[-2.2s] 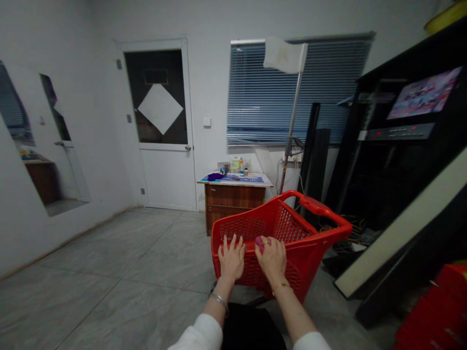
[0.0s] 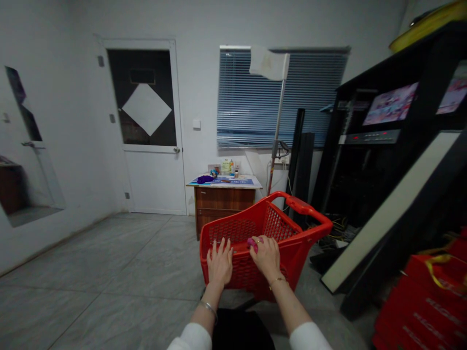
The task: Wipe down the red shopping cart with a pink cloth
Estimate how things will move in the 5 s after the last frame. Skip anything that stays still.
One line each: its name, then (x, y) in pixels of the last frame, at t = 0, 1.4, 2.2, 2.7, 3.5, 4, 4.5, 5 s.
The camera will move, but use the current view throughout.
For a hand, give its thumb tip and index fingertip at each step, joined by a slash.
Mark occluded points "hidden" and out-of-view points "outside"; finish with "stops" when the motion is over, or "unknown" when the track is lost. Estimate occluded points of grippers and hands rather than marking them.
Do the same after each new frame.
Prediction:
pink cloth: (252, 243) (265, 239) (251, 243) (281, 233) (287, 230) (273, 237) (287, 230) (287, 230)
right hand: (254, 245)/(254, 237) (263, 242)/(265, 234) (250, 244)/(252, 238) (282, 233)/(282, 227) (287, 231)/(287, 225) (273, 238)/(271, 233) (286, 232)/(290, 227) (284, 231)/(289, 223)

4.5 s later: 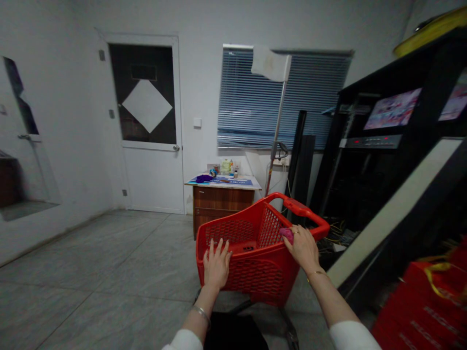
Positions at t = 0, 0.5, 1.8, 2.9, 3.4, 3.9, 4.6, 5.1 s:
pink cloth: (286, 233) (286, 233) (261, 245) (256, 246) (277, 239) (260, 246) (259, 245) (284, 234)
left hand: (228, 254)/(229, 242) (228, 254)/(229, 242) (228, 255)/(229, 242) (238, 255)/(238, 242) (236, 257)/(236, 242) (239, 258)/(237, 243) stops
right hand: (285, 236)/(290, 230) (283, 234)/(289, 226) (259, 246)/(262, 238) (257, 245)/(256, 238) (276, 239)/(276, 233) (259, 246)/(260, 239) (259, 247)/(260, 239) (284, 235)/(286, 228)

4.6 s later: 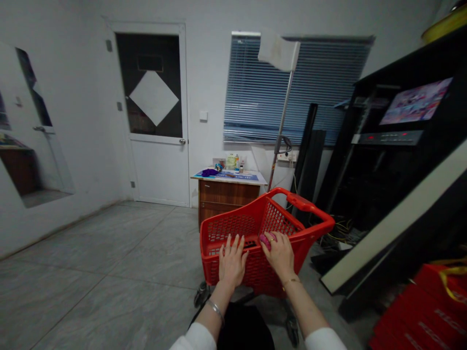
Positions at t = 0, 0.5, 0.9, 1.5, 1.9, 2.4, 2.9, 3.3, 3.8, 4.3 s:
pink cloth: (265, 239) (290, 230) (265, 242) (263, 241) (290, 229) (260, 241) (275, 237) (276, 235) (257, 243) (281, 234)
right hand: (265, 241)/(266, 233) (290, 230)/(292, 223) (268, 242)/(267, 233) (263, 244)/(264, 235) (289, 230)/(290, 222) (261, 244)/(258, 234) (271, 237)/(273, 229) (275, 236)/(273, 230) (256, 243)/(256, 236) (280, 234)/(280, 229)

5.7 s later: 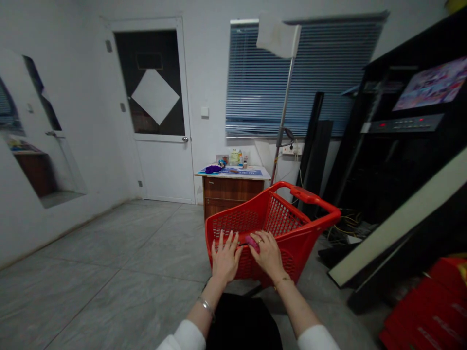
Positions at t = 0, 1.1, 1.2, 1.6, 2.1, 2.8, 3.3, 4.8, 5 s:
red shopping cart: (268, 234) (267, 234) (267, 234) (268, 232) (265, 230) (269, 234) (270, 236) (257, 230) (256, 230)
pink cloth: (252, 242) (282, 228) (277, 230) (252, 241) (256, 239) (268, 252) (267, 259) (278, 256) (270, 256)
right hand: (251, 244)/(250, 235) (282, 229)/(281, 222) (275, 232)/(275, 225) (251, 244)/(251, 234) (256, 239)/(254, 233) (267, 251)/(264, 248) (267, 260)/(265, 251) (276, 261)/(275, 251) (271, 257)/(271, 249)

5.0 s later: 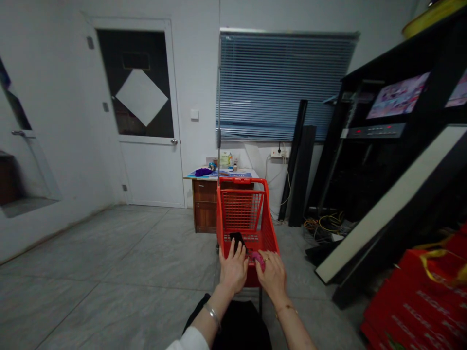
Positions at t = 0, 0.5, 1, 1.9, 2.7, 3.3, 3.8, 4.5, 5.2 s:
left hand: (246, 258)/(247, 247) (243, 261)/(245, 246) (244, 262)/(245, 248) (246, 263)/(247, 248) (244, 262)/(245, 248) (242, 262)/(245, 248) (244, 264)/(245, 249) (247, 269)/(247, 249) (251, 272)/(247, 250)

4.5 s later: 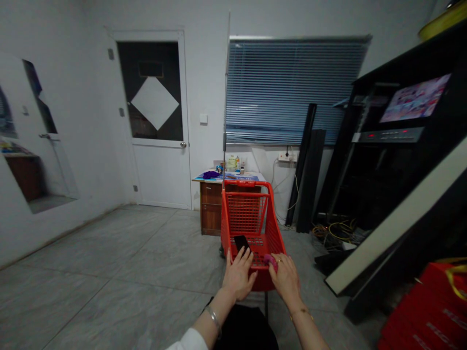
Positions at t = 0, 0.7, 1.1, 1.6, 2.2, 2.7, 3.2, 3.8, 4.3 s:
red shopping cart: (250, 236) (249, 236) (251, 238) (252, 237) (252, 239) (250, 243) (249, 245) (249, 251) (245, 252)
pink cloth: (271, 261) (271, 261) (270, 263) (274, 262) (287, 262) (285, 271) (291, 272) (296, 285) (304, 275)
left hand: (256, 273)/(256, 253) (260, 277)/(256, 254) (260, 279)/(255, 254) (255, 267)/(251, 250) (278, 283)/(266, 260) (287, 291)/(275, 258) (257, 267)/(259, 252) (275, 277)/(268, 264) (258, 258)/(256, 241)
right hand: (272, 262)/(269, 255) (273, 264)/(273, 256) (270, 265)/(270, 256) (274, 264)/(274, 255) (287, 263)/(285, 255) (284, 273)/(281, 264) (291, 274)/(288, 266) (294, 287)/(293, 279) (305, 275)/(302, 271)

